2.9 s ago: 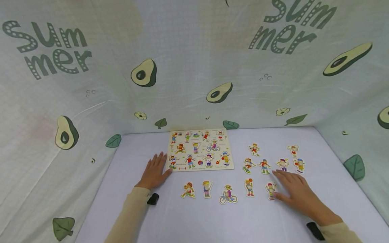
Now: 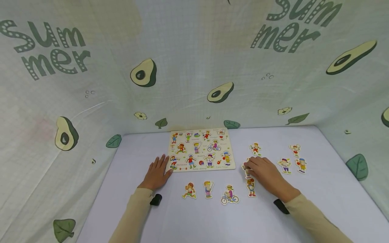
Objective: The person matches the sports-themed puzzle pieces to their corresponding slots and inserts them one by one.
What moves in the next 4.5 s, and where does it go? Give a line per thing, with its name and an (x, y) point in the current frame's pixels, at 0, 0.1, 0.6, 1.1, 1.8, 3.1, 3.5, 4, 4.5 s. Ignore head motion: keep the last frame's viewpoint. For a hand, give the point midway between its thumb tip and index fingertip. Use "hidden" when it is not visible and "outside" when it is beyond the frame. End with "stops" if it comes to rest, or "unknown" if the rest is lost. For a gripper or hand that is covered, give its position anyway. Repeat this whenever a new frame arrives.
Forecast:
puzzle piece of child with raised arms in yellow-green outfit: (247, 170) (245, 169) (236, 163) (225, 157) (211, 150) (197, 140) (193, 138) (189, 137) (187, 137)
right hand: (249, 172) (246, 171) (237, 165) (225, 158) (211, 150) (196, 140) (193, 139) (190, 138) (188, 137)

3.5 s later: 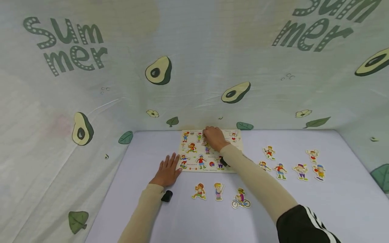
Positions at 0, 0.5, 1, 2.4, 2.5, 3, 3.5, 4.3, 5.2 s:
right hand: (205, 139) (202, 138) (200, 137) (221, 140) (225, 141) (244, 154) (262, 176) (267, 201) (268, 199)

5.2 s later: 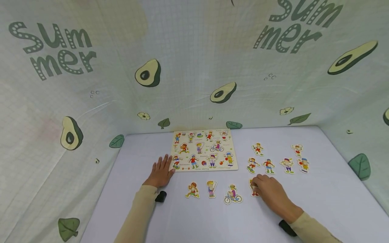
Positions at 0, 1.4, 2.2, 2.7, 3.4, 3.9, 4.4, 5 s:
basketball player puzzle piece: (254, 187) (241, 174) (228, 159) (220, 154) (205, 145) (198, 142) (192, 139) (184, 137)
right hand: (256, 192) (244, 176) (229, 162) (220, 156) (205, 147) (198, 143) (191, 140) (185, 139)

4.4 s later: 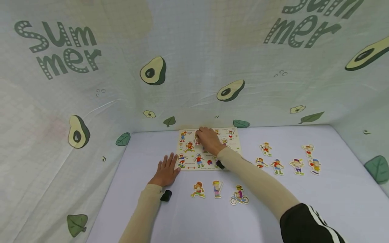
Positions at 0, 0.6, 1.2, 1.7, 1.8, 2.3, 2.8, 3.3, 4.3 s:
basketball player puzzle piece: (198, 138) (190, 136) (185, 136) stops
right hand: (197, 139) (190, 138) (186, 137) (184, 137) (183, 136) (183, 136) (188, 136) (202, 138) (240, 170)

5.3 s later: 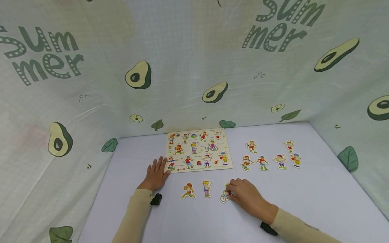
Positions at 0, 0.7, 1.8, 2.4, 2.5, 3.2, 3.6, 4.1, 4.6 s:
cyclist puzzle piece: (227, 194) (227, 194) (227, 163) (222, 150) (220, 149) (212, 146) stops
right hand: (230, 199) (229, 198) (230, 167) (223, 153) (222, 151) (213, 147) stops

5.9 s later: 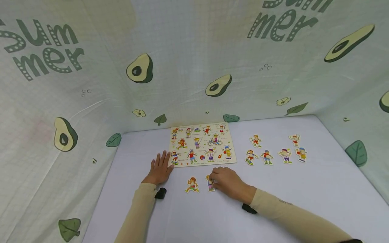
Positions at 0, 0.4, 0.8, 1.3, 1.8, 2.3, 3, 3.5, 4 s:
puzzle piece of child in purple with a bat: (210, 183) (211, 183) (211, 183) (210, 171) (207, 156) (201, 146) (197, 141) stops
right hand: (213, 186) (212, 187) (211, 185) (211, 173) (208, 157) (202, 147) (197, 142) stops

